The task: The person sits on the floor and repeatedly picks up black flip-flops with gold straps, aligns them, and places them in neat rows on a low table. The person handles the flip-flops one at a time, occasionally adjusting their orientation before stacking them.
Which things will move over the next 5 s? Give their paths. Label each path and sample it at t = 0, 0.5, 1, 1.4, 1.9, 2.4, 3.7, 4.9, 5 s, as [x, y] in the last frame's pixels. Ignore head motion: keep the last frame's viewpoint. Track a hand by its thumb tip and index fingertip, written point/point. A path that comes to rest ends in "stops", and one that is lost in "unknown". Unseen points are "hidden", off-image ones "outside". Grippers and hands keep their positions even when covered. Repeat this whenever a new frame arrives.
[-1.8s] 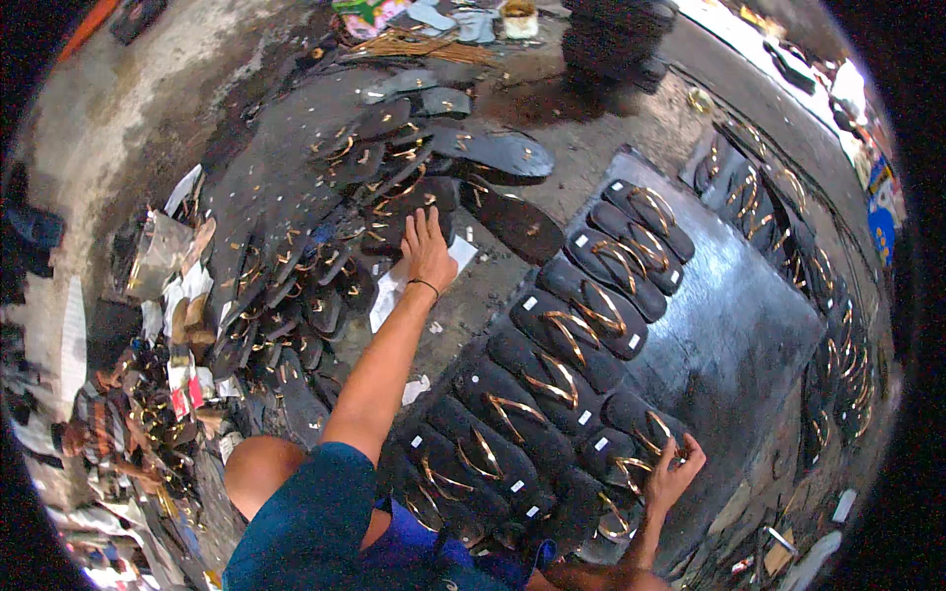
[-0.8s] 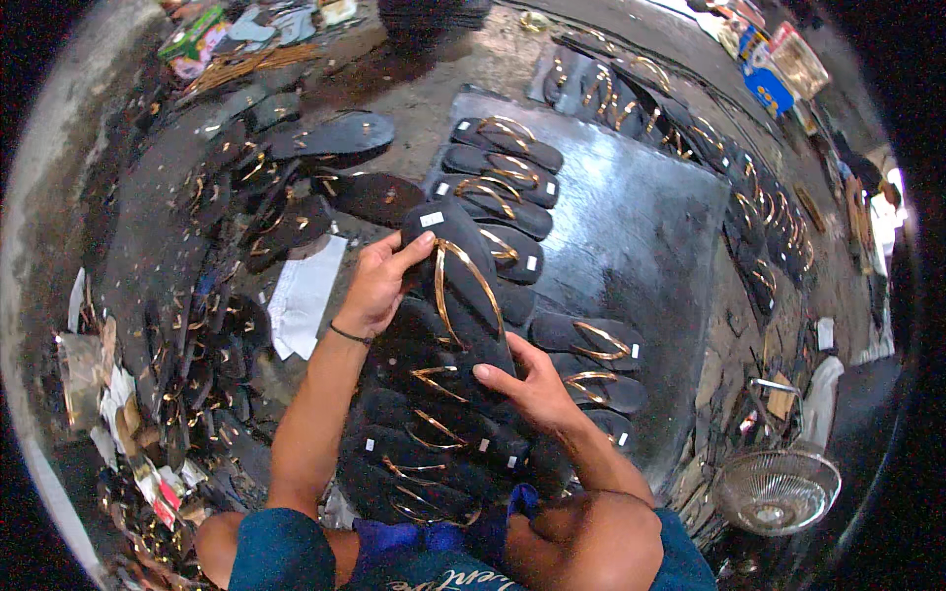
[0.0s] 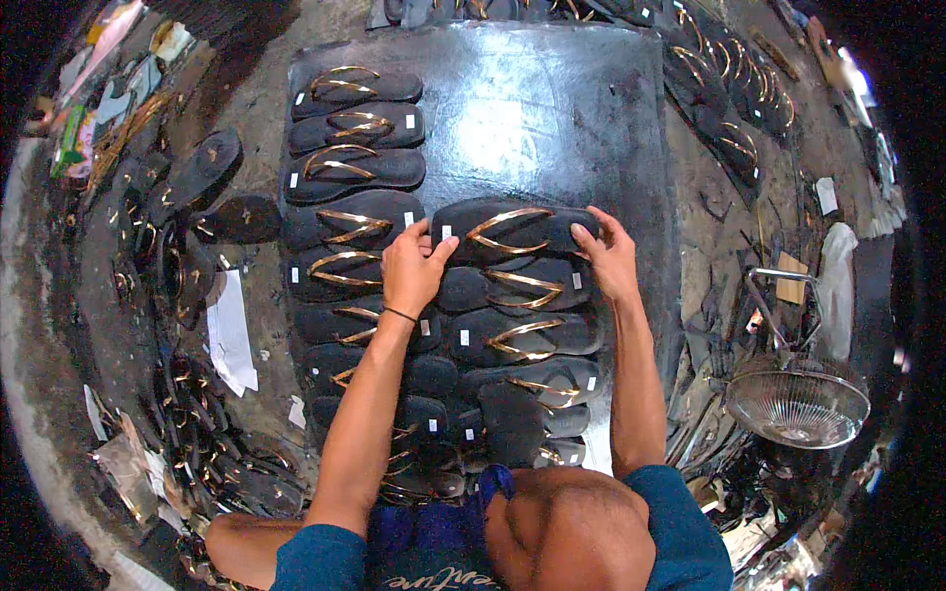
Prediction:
black flip-flop with gold straps: [236, 220] [236, 220] [313, 175] [471, 207] [511, 147] [512, 179] hidden [510, 180] [510, 180]
black flip-flop with gold straps: hidden hidden hidden hidden hidden hidden hidden [228, 276] [201, 281]
black flip-flop with gold straps: hidden hidden hidden hidden hidden hidden [257, 262] [372, 286] [339, 325]
left hand: [454, 239]/[430, 230] [413, 215]/[389, 198] [323, 210]/[328, 161] [389, 214]/[360, 132] [421, 141]/[424, 130] [447, 187]/[421, 187] [179, 264]/[163, 247] [270, 267]/[257, 234] [252, 249]/[248, 228]
right hand: [573, 227]/[582, 214] [586, 223]/[620, 201] [493, 242]/[485, 233] [601, 225]/[575, 206] [615, 161]/[602, 139] [573, 180]/[588, 175] [283, 230]/[273, 208] [437, 314]/[432, 260] [402, 277]/[401, 214]

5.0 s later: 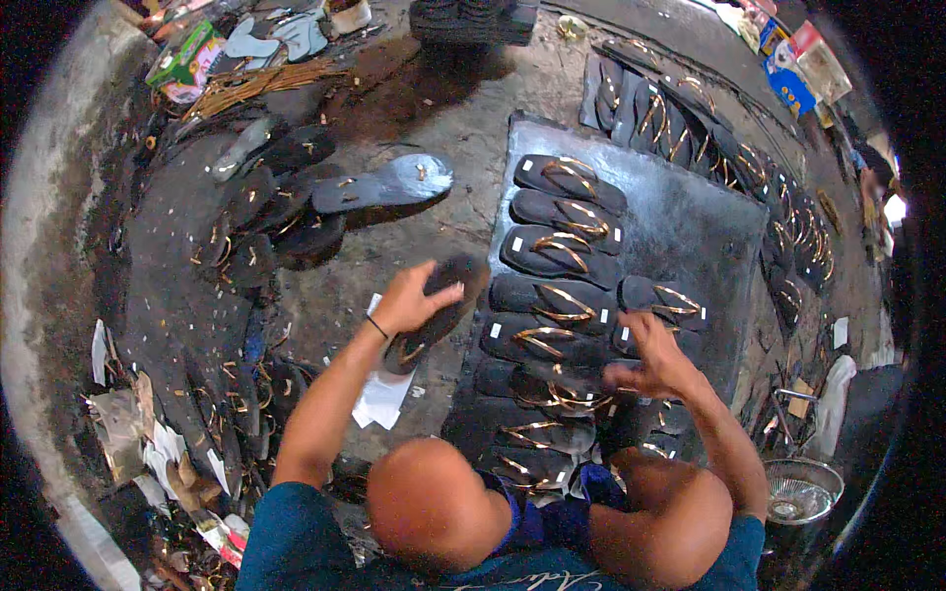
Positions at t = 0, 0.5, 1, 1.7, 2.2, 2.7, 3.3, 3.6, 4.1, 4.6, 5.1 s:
black flip-flop with gold straps: [436, 310] [598, 197] [692, 243] [668, 262] stops
black flip-flop with gold straps: [554, 387] [592, 375] [629, 363] [629, 363] [665, 271] [712, 298] [707, 258] [706, 203] [662, 235] [659, 234] [668, 233]
left hand: [471, 291]/[453, 265] [607, 150]/[594, 150] [661, 229]/[649, 213] [639, 265]/[633, 249] [623, 237]/[595, 207] [681, 336]/[669, 322] [683, 265]/[670, 249] [684, 187]/[671, 174] [632, 225]/[608, 214] [637, 230]/[619, 224] [478, 295]/[474, 291]
right hand: [615, 363]/[624, 315] [607, 319]/[610, 274] [730, 256]/[731, 248] [689, 281]/[708, 266] [669, 324]/[652, 318] [728, 301]/[718, 288] [736, 266]/[726, 257] [739, 227]/[729, 220] [693, 246]/[701, 246] [695, 246]/[706, 244] [703, 249]/[701, 246]

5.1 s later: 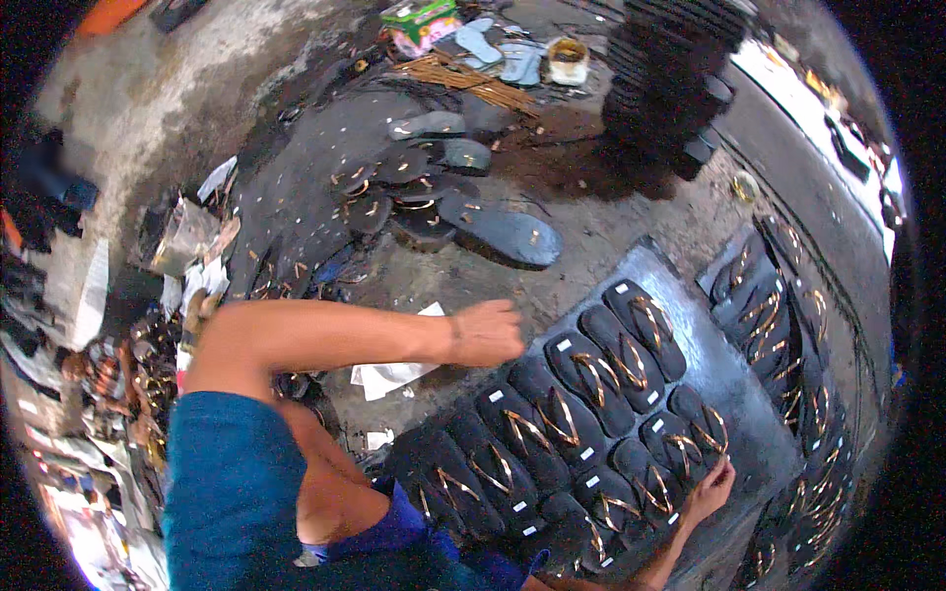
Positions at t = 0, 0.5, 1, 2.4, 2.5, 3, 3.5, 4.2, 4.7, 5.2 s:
black flip-flop with gold straps: hidden [337, 313] [337, 316] [415, 231] [510, 231] [791, 392] [723, 400] hidden hidden hidden
black flip-flop with gold straps: hidden hidden hidden hidden hidden hidden hidden hidden [325, 305] [348, 263]
left hand: [504, 356]/[505, 351] [394, 452]/[405, 442] [302, 314]/[295, 289] [379, 159]/[405, 153] [453, 143]/[480, 135] [760, 340]/[765, 323] [695, 370]/[683, 348] [537, 417]/[532, 413] [367, 384]/[352, 357] [323, 356]/[291, 316]
right hand: [722, 462]/[723, 459] [527, 355]/[544, 357] [344, 321]/[372, 309] [465, 303]/[485, 275] [575, 328]/[593, 292] [813, 443]/[813, 429] [742, 429]/[751, 435] [690, 352]/[693, 348] [376, 326]/[350, 299] [378, 264]/[385, 244]

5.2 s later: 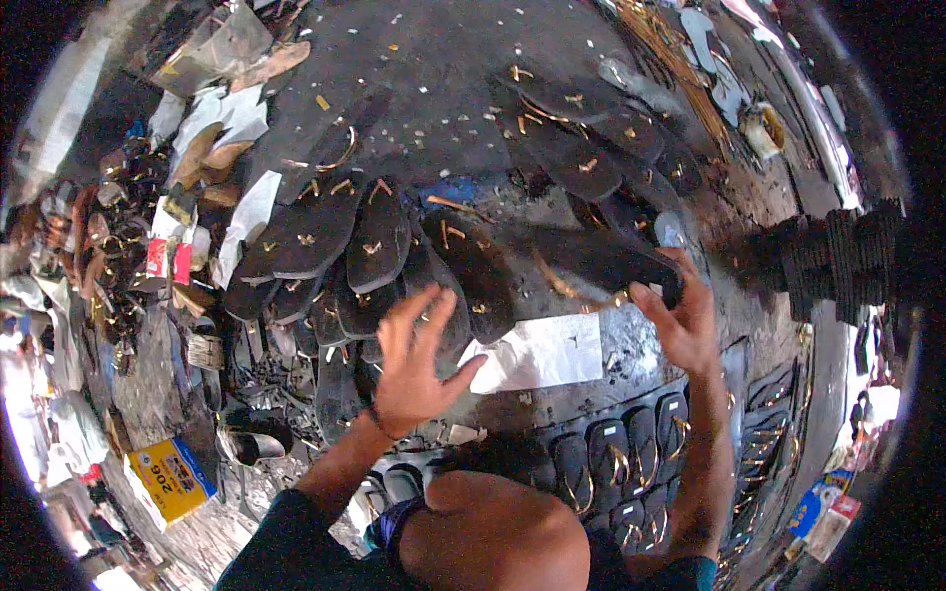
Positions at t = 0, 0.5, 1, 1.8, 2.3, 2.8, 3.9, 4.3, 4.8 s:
black flip-flop with gold straps: [591, 266] [468, 284] [469, 302] [591, 361] outside outside [447, 586] [445, 581] [437, 581]
black flip-flop with gold straps: [473, 273] [500, 272] [517, 271] [672, 437] hidden hidden hidden hidden hidden
left hand: [476, 359]/[453, 291] [473, 349]/[476, 332] [486, 348]/[490, 326] [578, 412]/[577, 406] [680, 559]/[702, 548] outside outside/[480, 590] [470, 588]/[483, 582] [480, 590]/[497, 589]
right hand: [630, 294]/[639, 266] [512, 309]/[520, 297] [537, 313]/[548, 291] [714, 470]/[715, 461] outside unknown

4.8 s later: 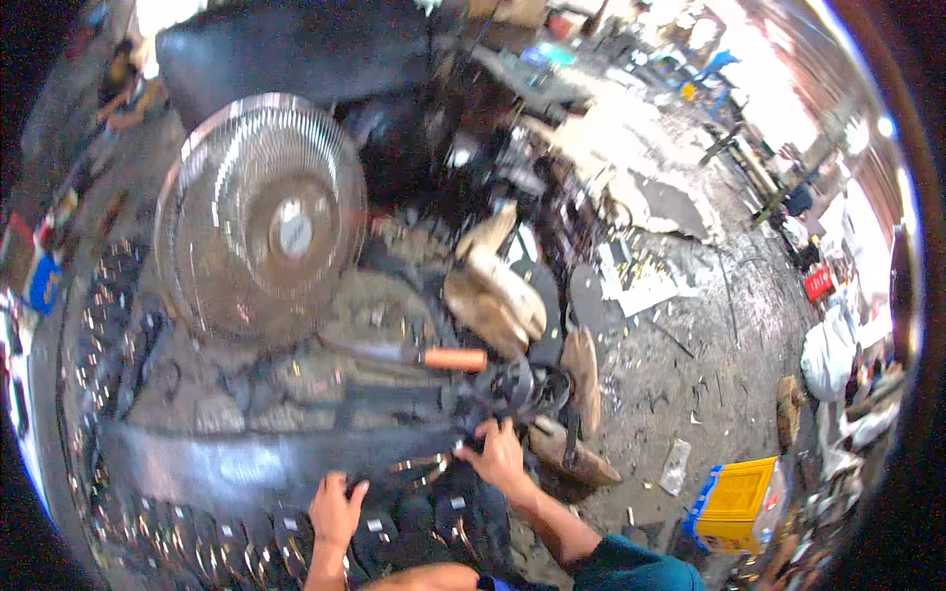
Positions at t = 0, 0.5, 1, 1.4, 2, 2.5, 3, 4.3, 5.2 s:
black flip-flop with gold straps: [421, 468] hidden hidden hidden [396, 470] [396, 470] [396, 470] hidden hidden
black flip-flop with gold straps: hidden hidden outside [200, 562] [225, 502] [215, 411] [315, 470] hidden hidden
left hand: [357, 492]/[336, 482] outside outside outside [218, 491]/[215, 472] [124, 439]/[145, 421] [277, 498]/[266, 486] [154, 427]/[155, 426] unknown
right hand: [456, 452]/[479, 432] [314, 466]/[323, 460] [239, 579]/[230, 569] [182, 554]/[199, 542] [232, 492]/[227, 462] [277, 453]/[255, 414] [352, 448]/[363, 428] [208, 498]/[178, 474] outside

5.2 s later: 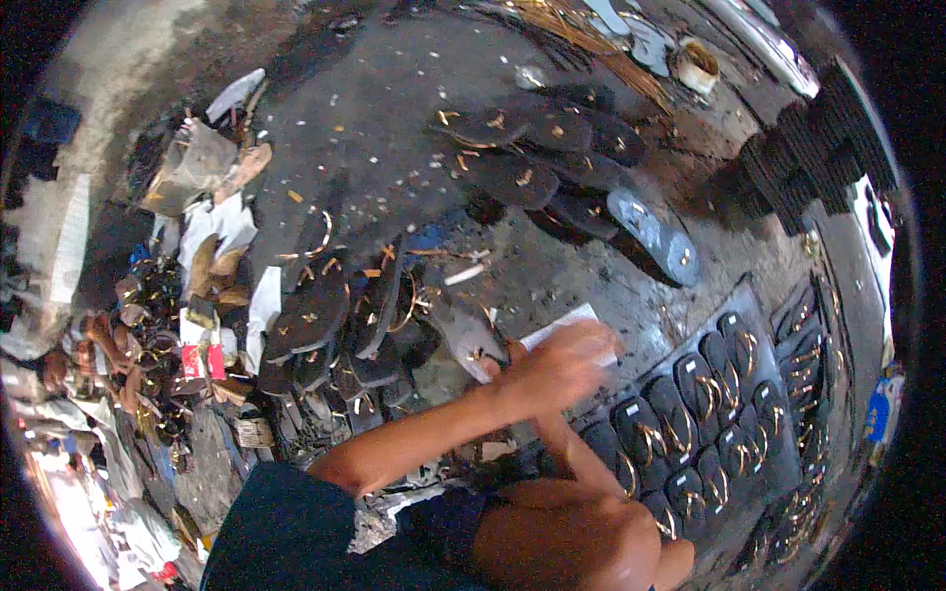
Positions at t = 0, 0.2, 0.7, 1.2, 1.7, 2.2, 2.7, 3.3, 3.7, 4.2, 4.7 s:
black flip-flop with gold straps: [466, 332] [502, 330] [581, 346] [624, 361] [701, 403] [723, 434] stops
black flip-flop with gold straps: [384, 303] [384, 303] [522, 298] [601, 357] stops
black flip-flop with gold straps: [506, 177] [506, 177] [506, 177] [506, 177] [506, 177] [506, 177] [506, 177] [559, 23] [821, 433] [762, 584] hidden
left hand: [593, 377]/[605, 356] [442, 338]/[428, 292] [515, 346]/[500, 328] [476, 367]/[475, 336] [486, 416]/[484, 385] [313, 349]/[285, 303] [504, 236]/[500, 195] [539, 4]/[532, 10] [850, 372]/[848, 359] [738, 579]/[740, 574] unknown
right hand: [473, 370]/[496, 346] [521, 359]/[526, 351] [595, 395]/[589, 391] [626, 405]/[623, 401] [691, 430]/[695, 423] [716, 455]/[719, 460] [708, 464]/[724, 469] [728, 527]/[742, 522] [862, 416]/[841, 403] unknown

